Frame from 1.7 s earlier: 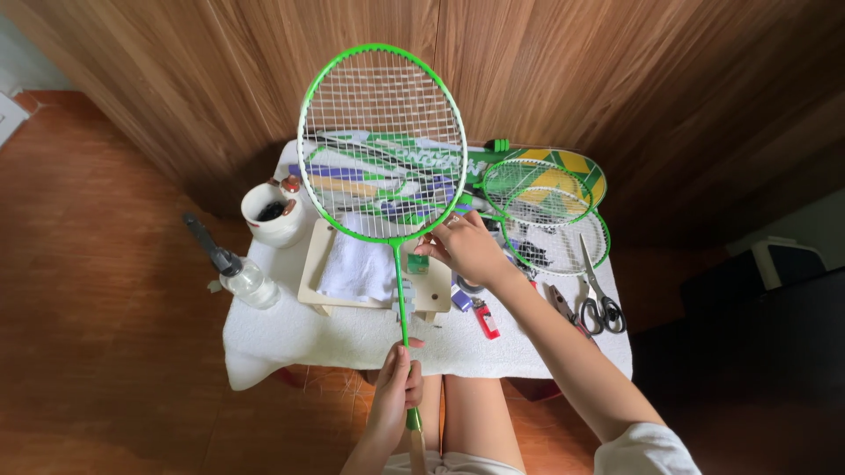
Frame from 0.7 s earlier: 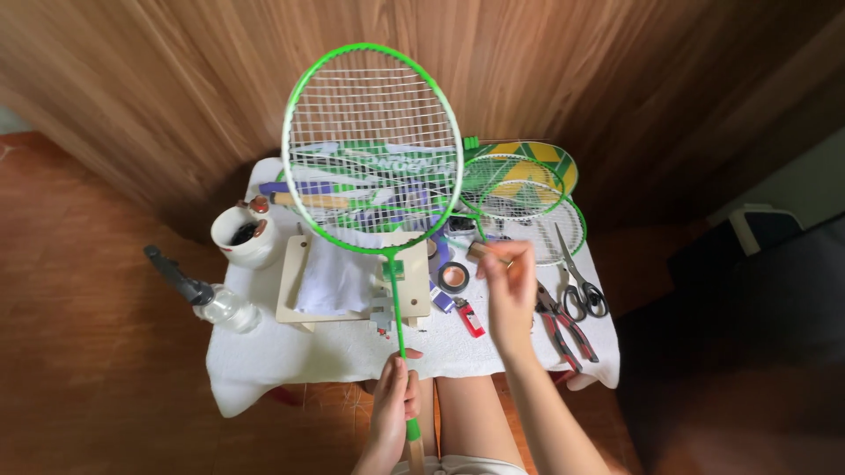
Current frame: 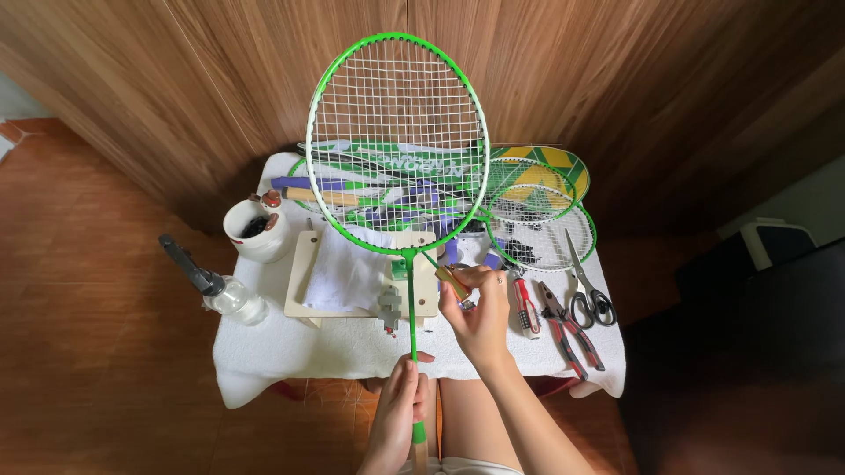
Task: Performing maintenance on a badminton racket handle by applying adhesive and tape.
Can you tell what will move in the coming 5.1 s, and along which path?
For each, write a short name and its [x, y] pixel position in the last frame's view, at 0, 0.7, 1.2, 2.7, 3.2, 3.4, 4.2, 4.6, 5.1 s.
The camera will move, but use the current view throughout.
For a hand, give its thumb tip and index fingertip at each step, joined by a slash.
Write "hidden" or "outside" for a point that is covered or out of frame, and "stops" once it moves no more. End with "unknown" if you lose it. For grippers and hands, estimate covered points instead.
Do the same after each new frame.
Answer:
green and white badminton racket: [409, 255] [410, 255] [410, 255] [411, 256] [412, 255] [415, 256] [413, 254] [394, 236] [399, 216]
gold cap with green applicator brush: [450, 281] [450, 281] [449, 280] [449, 292] [451, 291] [452, 289] [458, 288] [504, 291] [541, 309]
left hand: [410, 361]/[435, 365] [410, 361]/[435, 365] [410, 362]/[435, 366] [411, 362]/[436, 365] [412, 362]/[438, 365] [413, 361]/[438, 366] [411, 360]/[436, 364] [399, 348]/[420, 348] [390, 337]/[422, 330]
right hand: [443, 284]/[461, 279] [440, 283]/[459, 280] [439, 284]/[458, 280] [440, 294]/[457, 286] [441, 293]/[457, 286] [442, 289]/[459, 284] [451, 289]/[470, 284] [500, 294]/[515, 293] [539, 311]/[548, 309]

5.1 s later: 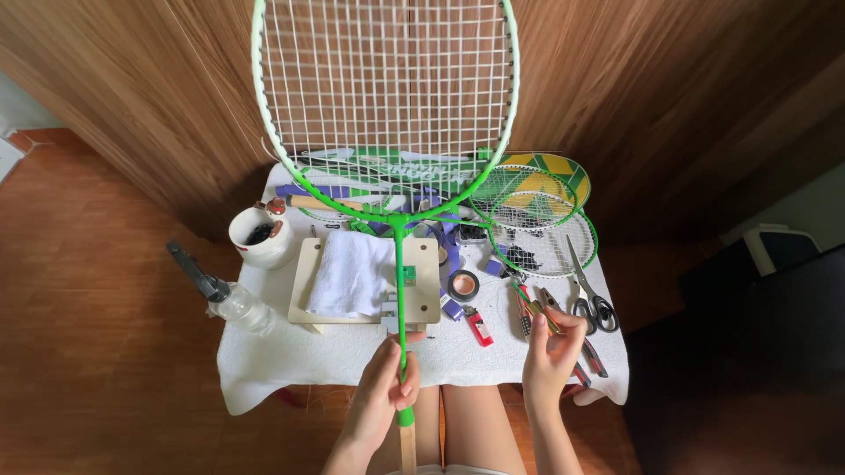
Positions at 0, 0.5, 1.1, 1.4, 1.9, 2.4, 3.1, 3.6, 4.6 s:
green and white badminton racket: [399, 224] [413, 217] [411, 215] [415, 219] stops
gold cap with green applicator brush: [543, 315] [481, 313] [467, 303] [465, 306] [475, 305] [480, 297] [472, 295] [478, 296] [482, 303]
left hand: [391, 346]/[423, 338] [411, 355]/[433, 350] [406, 351]/[430, 347] [411, 356]/[436, 351] [410, 355]/[437, 350] [413, 356]/[438, 350] [415, 359]/[437, 352] stops
right hand: [540, 318]/[549, 315] [484, 316]/[490, 312] [468, 303]/[474, 303] [464, 305]/[469, 304] [474, 306]/[484, 304] [481, 299]/[491, 294] [468, 298]/[479, 290] [478, 296]/[485, 292] [482, 303]/[491, 299]

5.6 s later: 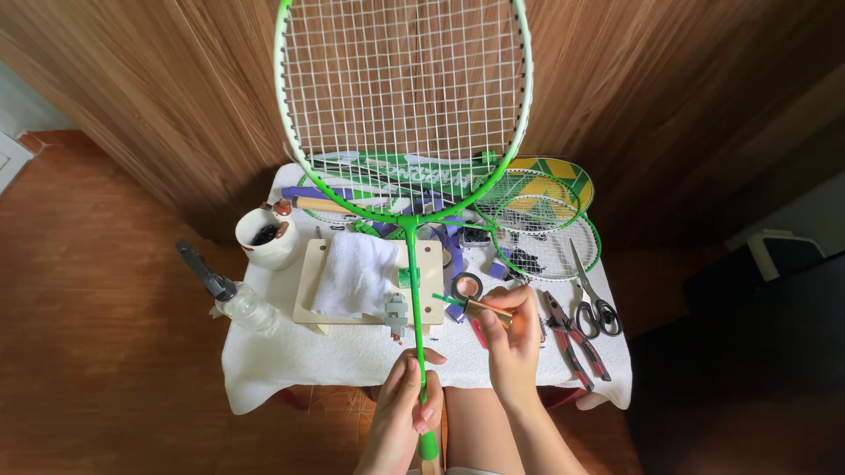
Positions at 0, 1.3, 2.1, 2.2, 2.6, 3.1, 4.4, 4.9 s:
gold cap with green applicator brush: [485, 313] [476, 306] [505, 308] [498, 310] [477, 314] [479, 309] [483, 312] [475, 320]
left hand: [412, 359]/[441, 364] [415, 364]/[443, 373] [414, 361]/[434, 356] [418, 364]/[434, 358] [423, 367]/[435, 363] [426, 370]/[433, 366] [429, 372]/[426, 373] [430, 373]/[425, 373]
right hand: [485, 312]/[494, 306] [473, 309]/[484, 304] [506, 308]/[516, 305] [494, 310]/[505, 304] [471, 314]/[483, 307] [474, 310]/[484, 303] [481, 311]/[492, 306] [469, 323]/[483, 313]

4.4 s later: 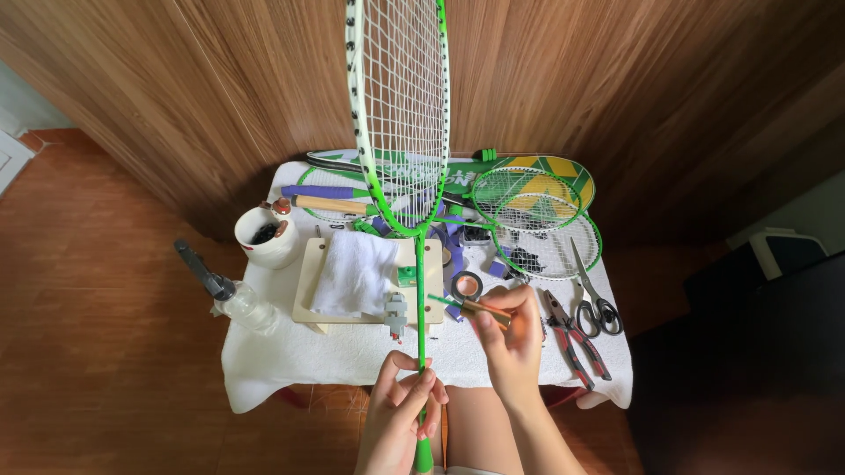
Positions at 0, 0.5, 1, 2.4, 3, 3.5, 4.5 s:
green and white badminton racket: [420, 234] [420, 234] [421, 234] [405, 230] [391, 185] [407, 193] [314, 193]
gold cap with green applicator brush: [483, 313] [475, 321] [474, 321] [477, 309] hidden hidden [416, 243]
left hand: [429, 372]/[426, 373] [430, 373]/[425, 373] [430, 373]/[425, 372] [417, 363]/[420, 361] [405, 319]/[431, 312] [427, 362]/[453, 370] [342, 384]/[369, 390]
right hand: [480, 312]/[492, 306] [469, 323]/[483, 313] [466, 324]/[482, 313] [472, 311]/[483, 304] [466, 458]/[450, 471] [455, 447]/[443, 449] [427, 249]/[416, 238]

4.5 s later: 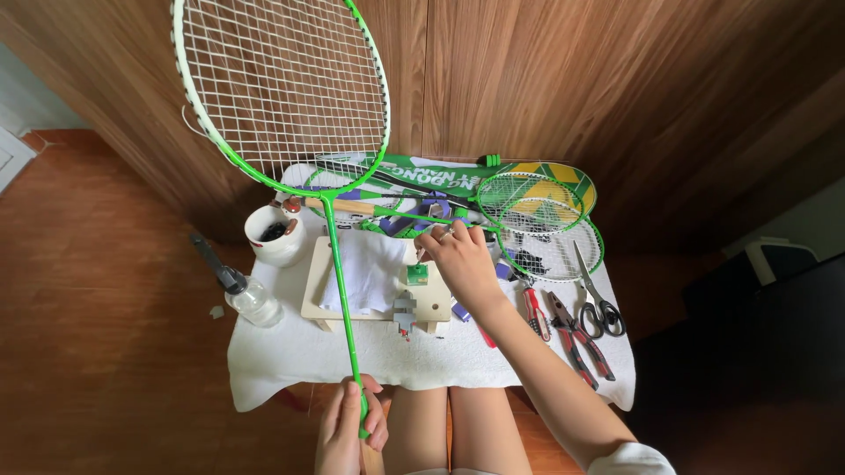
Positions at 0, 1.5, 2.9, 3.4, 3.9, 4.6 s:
green and white badminton racket: [326, 197] [395, 175] [446, 181] [450, 184] [455, 187] [452, 191]
gold cap with green applicator brush: [424, 247] [500, 257] [499, 330] [509, 330] [506, 329] [500, 332]
left hand: [349, 385]/[375, 392] [404, 383]/[422, 392] [446, 407]/[453, 414] [449, 407]/[456, 414] [450, 406]/[456, 416] [449, 407]/[455, 409]
right hand: [435, 253]/[425, 242] [500, 260]/[498, 255] [496, 328]/[511, 324] [509, 326]/[521, 323] [504, 329]/[520, 326] [494, 333]/[510, 328]

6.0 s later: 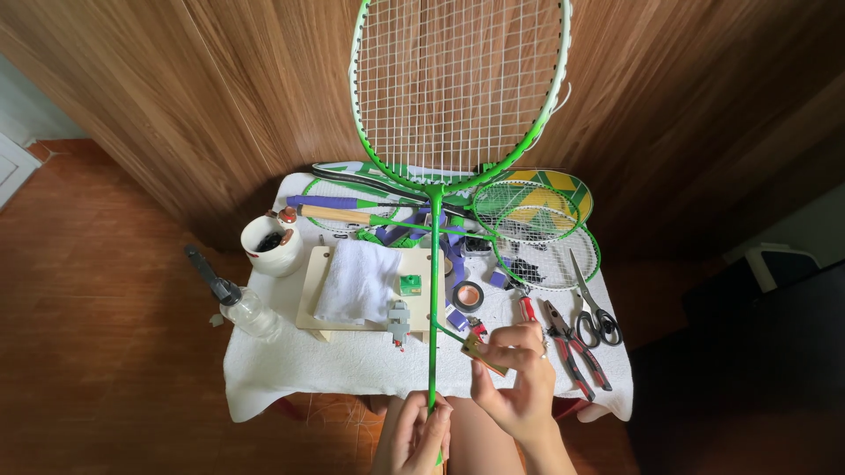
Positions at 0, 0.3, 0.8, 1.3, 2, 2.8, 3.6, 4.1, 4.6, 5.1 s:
gold cap with green applicator brush: [483, 355] [482, 346] [485, 354] [498, 350] [490, 355] [499, 326] [491, 326] [490, 325] [497, 318] [502, 319]
left hand: [445, 412]/[449, 409] [446, 412]/[449, 410] [446, 413]/[448, 409] [445, 412]/[449, 413] [441, 414]/[450, 419] [425, 402]/[453, 404] [429, 411]/[453, 417] [423, 402]/[461, 414] [433, 410]/[454, 407] [434, 405]/[451, 400]
right hand: [473, 359]/[491, 350] [472, 351]/[490, 343] [477, 358]/[492, 349] [490, 356]/[504, 346] [482, 358]/[499, 349] [505, 323]/[508, 324] [492, 323]/[499, 323] [491, 322]/[494, 320] [497, 318]/[502, 315] [506, 318]/[510, 316]

